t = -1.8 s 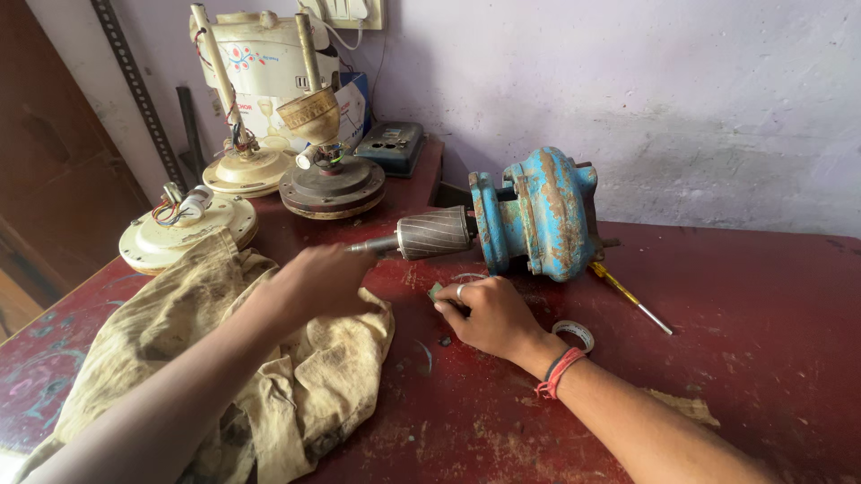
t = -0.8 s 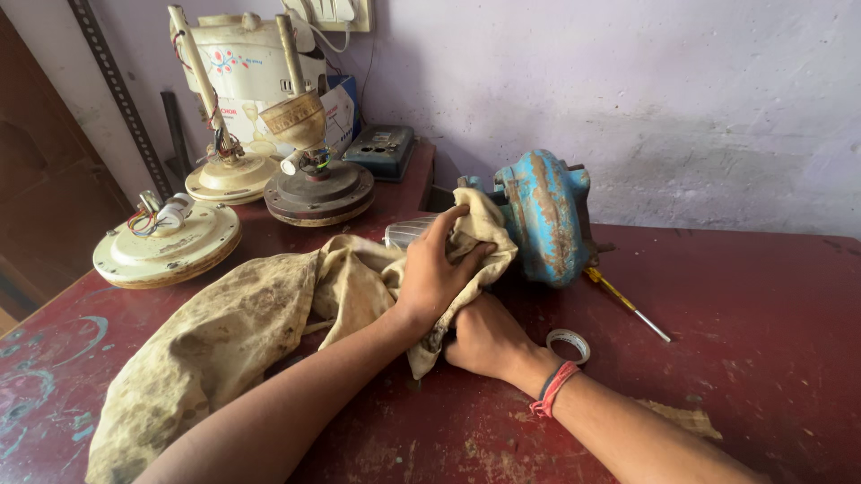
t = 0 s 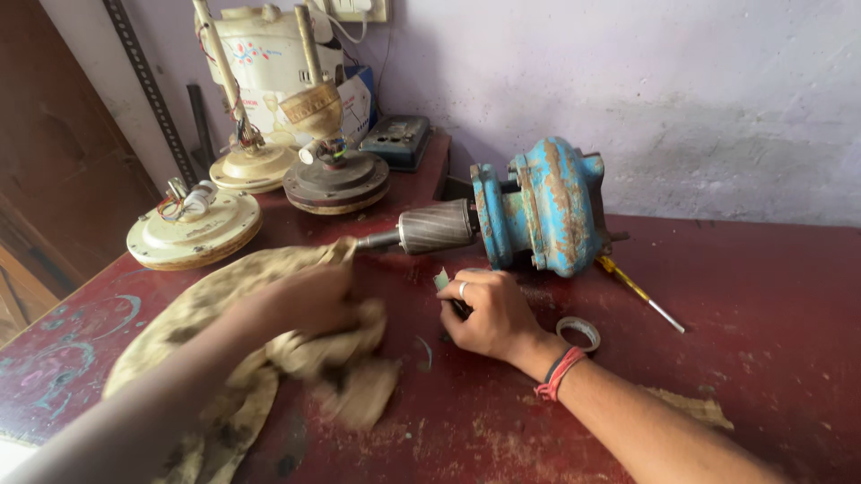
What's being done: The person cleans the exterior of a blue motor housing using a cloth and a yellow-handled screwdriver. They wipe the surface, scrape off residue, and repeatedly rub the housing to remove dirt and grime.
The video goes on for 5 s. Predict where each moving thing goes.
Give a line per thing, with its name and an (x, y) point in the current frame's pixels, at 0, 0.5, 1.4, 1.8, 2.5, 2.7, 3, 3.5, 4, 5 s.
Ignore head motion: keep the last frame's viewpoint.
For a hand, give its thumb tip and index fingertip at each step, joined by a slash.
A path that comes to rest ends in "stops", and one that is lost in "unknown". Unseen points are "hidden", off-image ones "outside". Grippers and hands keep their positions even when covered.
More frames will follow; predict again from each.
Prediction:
stained beige cloth: (249, 343) (231, 320) stops
green sandpaper strip: (445, 284) (490, 244) (491, 211) (503, 230) (508, 207) (510, 209) (512, 204) (501, 200) (500, 179) (502, 209)
left hand: (365, 314)/(341, 313) (481, 216)/(467, 196) (484, 234)/(479, 189) (495, 236)/(462, 183) (495, 196)/(466, 211) (496, 206)/(474, 219) (500, 200)/(472, 228) (488, 186)/(476, 231) (477, 187)/(471, 233) (483, 206)/(475, 233)
right hand: (446, 303)/(448, 300) (491, 240)/(503, 229) (492, 229)/(502, 218) (429, 292)/(436, 279) (411, 305)/(410, 295) (411, 305)/(410, 296) (409, 308)/(409, 303) (398, 327)/(417, 331) (401, 330)/(425, 337) (401, 335)/(431, 341)

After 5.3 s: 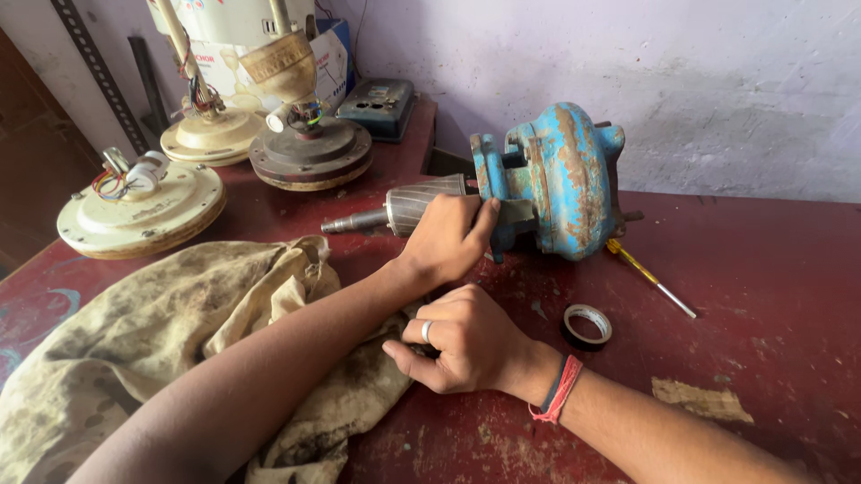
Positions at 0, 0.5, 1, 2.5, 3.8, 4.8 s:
green sandpaper strip: (513, 211) (512, 184) (507, 199) (506, 170) (513, 217) (503, 189)
left hand: (495, 204)/(478, 234) (488, 171)/(484, 204) (489, 182)/(488, 210) (485, 173)/(478, 213) (500, 198)/(483, 227) (486, 180)/(481, 188)
right hand: (395, 353)/(430, 351) (399, 352)/(430, 353) (391, 354)/(423, 352) (394, 353)/(422, 349) (399, 358)/(424, 352) (398, 363)/(412, 352)

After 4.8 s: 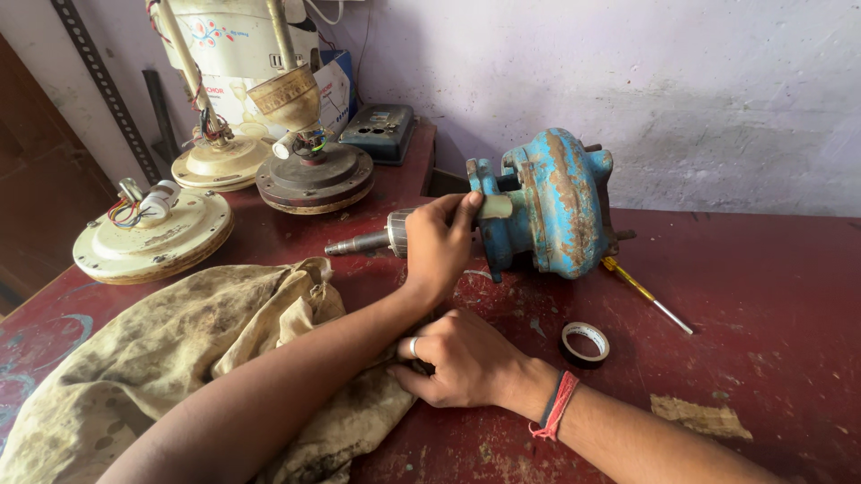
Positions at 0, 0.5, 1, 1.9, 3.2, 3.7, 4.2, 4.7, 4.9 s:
green sandpaper strip: (495, 206) (495, 203) (501, 197) (507, 201) (515, 237) (500, 203) (505, 258) (493, 254) (516, 284)
left hand: (478, 198)/(475, 205) (484, 189)/(493, 222) (489, 191)/(486, 222) (495, 205)/(480, 231) (509, 225)/(472, 250) (488, 206)/(474, 233) (508, 264)/(488, 257) (479, 244)/(483, 241) (499, 275)/(482, 280)
right hand: (396, 375)/(409, 364) (399, 374)/(401, 356) (400, 370)/(405, 361) (400, 369)/(401, 358) (400, 364)/(407, 356) (398, 368)/(404, 357) (397, 366)/(407, 356) (513, 263)/(518, 272) (668, 182)/(672, 203)

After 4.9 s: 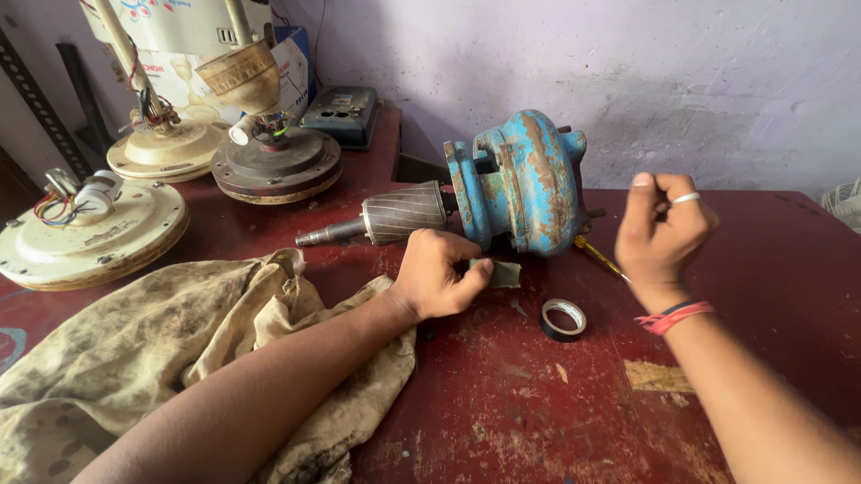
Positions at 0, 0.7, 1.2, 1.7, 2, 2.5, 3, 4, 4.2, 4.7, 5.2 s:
green sandpaper strip: (499, 274) (513, 322) stops
yellow-handled screwdriver: (600, 258) (602, 233) (721, 116) (505, 111) (499, 121) (496, 124) (491, 126) (478, 135) (487, 126) (484, 125) (469, 130)
left hand: (484, 266)/(466, 272) (454, 213)/(439, 208) (480, 233)/(437, 165) (480, 231)/(434, 149) stops
right hand: (641, 169)/(643, 190) (592, 240)/(612, 237) (728, 100)/(710, 113) (475, 154)/(486, 120) (475, 169)/(475, 159) (477, 163)/(475, 155) (464, 169)/(464, 171) (465, 178)/(463, 185) (462, 175)/(466, 180) (471, 176)/(472, 180) (459, 183)/(457, 181)

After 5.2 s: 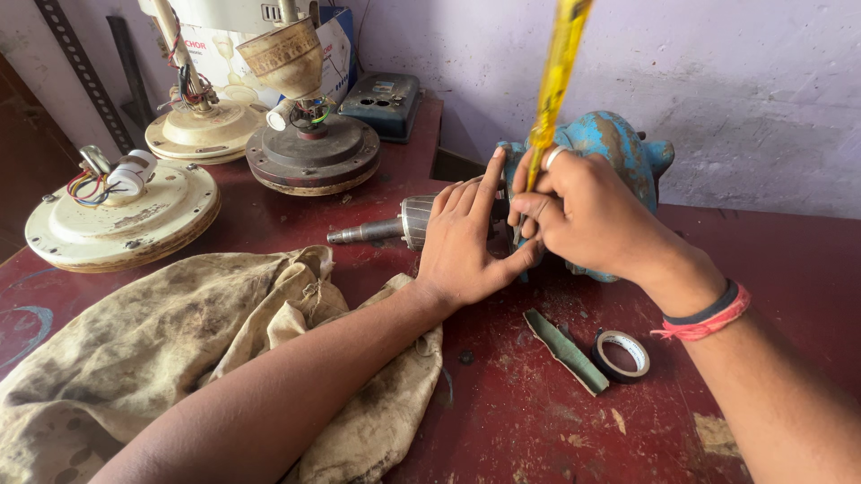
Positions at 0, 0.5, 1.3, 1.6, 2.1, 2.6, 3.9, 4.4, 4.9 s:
yellow-handled screwdriver: (543, 132) (543, 132) (548, 131) (570, 119) (629, 166) (561, 347) (540, 370) (555, 374) (556, 382)
left hand: (542, 245)/(496, 145) (544, 245)/(495, 146) (540, 247)/(493, 147) (542, 246)/(493, 147) (540, 250)/(494, 148) (538, 237)/(529, 262) (532, 239)/(534, 272) (528, 225)/(525, 260) (531, 231)/(525, 270)
right hand: (523, 192)/(520, 190) (528, 188)/(524, 189) (522, 191)/(523, 198) (529, 184)/(522, 191) (541, 174)/(547, 169) (542, 292)/(540, 274) (490, 379)/(522, 382) (503, 358)/(531, 371) (509, 354)/(537, 369)

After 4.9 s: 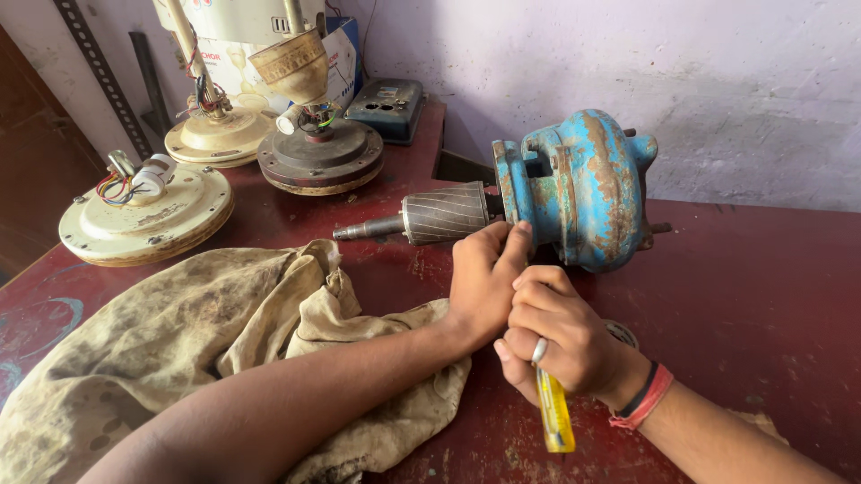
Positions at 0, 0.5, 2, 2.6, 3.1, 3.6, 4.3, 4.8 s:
yellow-handled screwdriver: (545, 360) (547, 350) (408, 111) (469, 268) (484, 285) (542, 362) (534, 367) (548, 375)
left hand: (523, 220)/(518, 258) (523, 211)/(510, 251) (490, 165)/(486, 166) (515, 216)/(515, 196) (508, 219)/(512, 199) (567, 258)/(532, 268) (559, 255)/(527, 263) (559, 257)/(529, 265)
right hand: (501, 334)/(526, 347) (502, 326)/(525, 338) (465, 348)/(476, 339) (472, 326)/(506, 297) (438, 391)/(448, 351) (512, 376)/(530, 364) (504, 358)/(517, 350) (514, 359)/(526, 353)

